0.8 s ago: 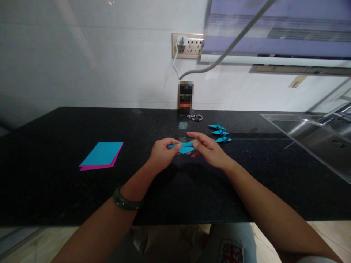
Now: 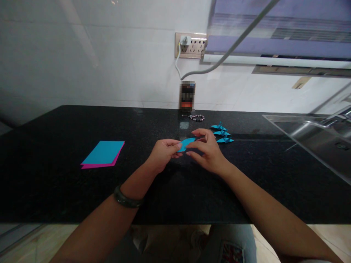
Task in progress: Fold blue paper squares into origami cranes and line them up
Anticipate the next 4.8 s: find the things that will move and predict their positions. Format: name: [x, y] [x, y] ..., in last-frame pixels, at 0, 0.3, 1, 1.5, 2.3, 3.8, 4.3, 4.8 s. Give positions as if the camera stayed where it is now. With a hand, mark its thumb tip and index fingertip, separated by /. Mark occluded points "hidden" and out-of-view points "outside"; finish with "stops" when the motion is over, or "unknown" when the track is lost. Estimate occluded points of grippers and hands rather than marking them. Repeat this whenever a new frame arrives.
partly folded blue paper crane: [186, 145] [186, 147] [184, 150] [184, 152] [186, 142] [192, 144] stops
left hand: [184, 145]/[184, 144] [185, 147]/[185, 147] [187, 150]/[188, 151] [187, 150]/[188, 151] [185, 146]/[185, 144] [186, 144]/[187, 152] [189, 152]/[190, 155] [189, 151]/[186, 157]
right hand: [190, 153]/[186, 148] [190, 153]/[185, 151] [190, 151]/[187, 151] [189, 151]/[186, 151] [194, 139]/[196, 143] [191, 147]/[195, 151] [190, 147]/[194, 151] [188, 148]/[195, 155]

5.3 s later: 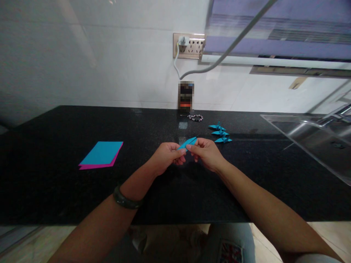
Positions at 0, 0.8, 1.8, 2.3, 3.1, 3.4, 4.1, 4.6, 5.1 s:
left hand: [187, 150]/[184, 155] [189, 151]/[187, 151] [187, 148]/[186, 147] [188, 149]/[187, 146] [187, 150]/[187, 147] [187, 149]/[187, 149] [184, 149]/[188, 150] stops
right hand: [188, 146]/[193, 151] [190, 144]/[189, 146] [190, 146]/[189, 144] [190, 146]/[190, 146] [189, 146]/[190, 147] [192, 146]/[191, 149] [190, 149]/[186, 150] [188, 150]/[184, 151] [190, 150]/[187, 149]

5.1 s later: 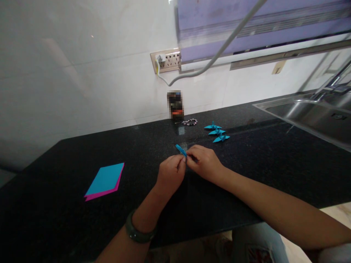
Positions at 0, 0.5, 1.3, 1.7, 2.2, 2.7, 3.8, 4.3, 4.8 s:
partly folded blue paper crane: [182, 150] [182, 151] [183, 149] [184, 152] [182, 153] [182, 150] [180, 155] [181, 158] [181, 159]
left hand: [184, 160]/[188, 159] [184, 157]/[184, 155] [183, 156]/[181, 155] [183, 156]/[181, 152] [183, 157]/[181, 157] [184, 155]/[185, 157] [183, 155]/[183, 157] [183, 157]/[185, 160] [182, 157]/[185, 161]

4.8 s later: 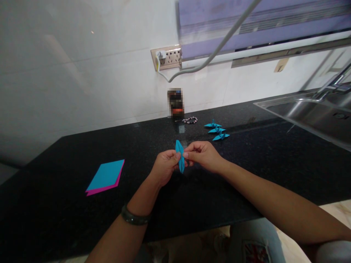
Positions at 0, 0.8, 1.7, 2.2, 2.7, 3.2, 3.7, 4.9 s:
partly folded blue paper crane: [180, 156] [180, 156] [184, 153] [187, 153] [189, 158] [185, 156] [186, 152] [190, 148]
left hand: [182, 154]/[184, 158] [184, 155]/[183, 157] [188, 159]/[188, 161] [188, 161]/[189, 164] [191, 164]/[193, 167] [189, 160]/[189, 163] [190, 160]/[189, 162] [189, 159]/[188, 166]
right hand: [183, 156]/[185, 156] [184, 154]/[184, 156] [183, 158]/[184, 156] [183, 155]/[187, 158] [184, 157]/[190, 160] [191, 142]/[192, 150] [185, 150]/[193, 156] [186, 150]/[191, 153]

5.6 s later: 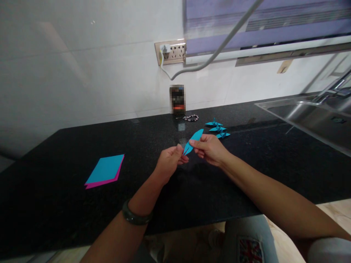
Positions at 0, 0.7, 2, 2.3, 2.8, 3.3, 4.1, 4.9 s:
partly folded blue paper crane: [193, 142] [181, 151] [185, 159] [185, 157] [179, 148] [178, 151] [181, 153] [185, 150]
left hand: [181, 144]/[187, 153] [179, 145]/[183, 149] [190, 159]/[191, 161] [188, 156]/[190, 159] [182, 148]/[185, 150] [181, 149]/[179, 153] [182, 148]/[178, 147] [184, 154]/[183, 146]
right hand: [190, 143]/[194, 146] [185, 155]/[178, 151] [185, 140]/[189, 143] [185, 149]/[186, 148] [184, 151]/[188, 152] [182, 158]/[187, 160] [184, 155]/[184, 149] [187, 152]/[184, 148]

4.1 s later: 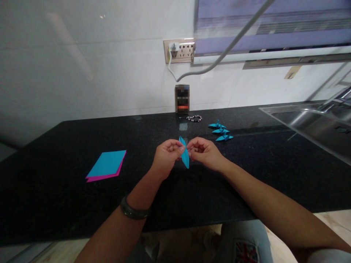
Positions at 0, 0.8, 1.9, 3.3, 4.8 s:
left hand: [186, 148]/[182, 146] [188, 154]/[187, 146] [186, 149]/[180, 143] [185, 147]/[185, 151] [184, 147]/[185, 153]
right hand: [188, 155]/[188, 149] [191, 152]/[188, 148] [188, 150]/[190, 145] [186, 154]/[188, 157] [189, 158]/[181, 155]

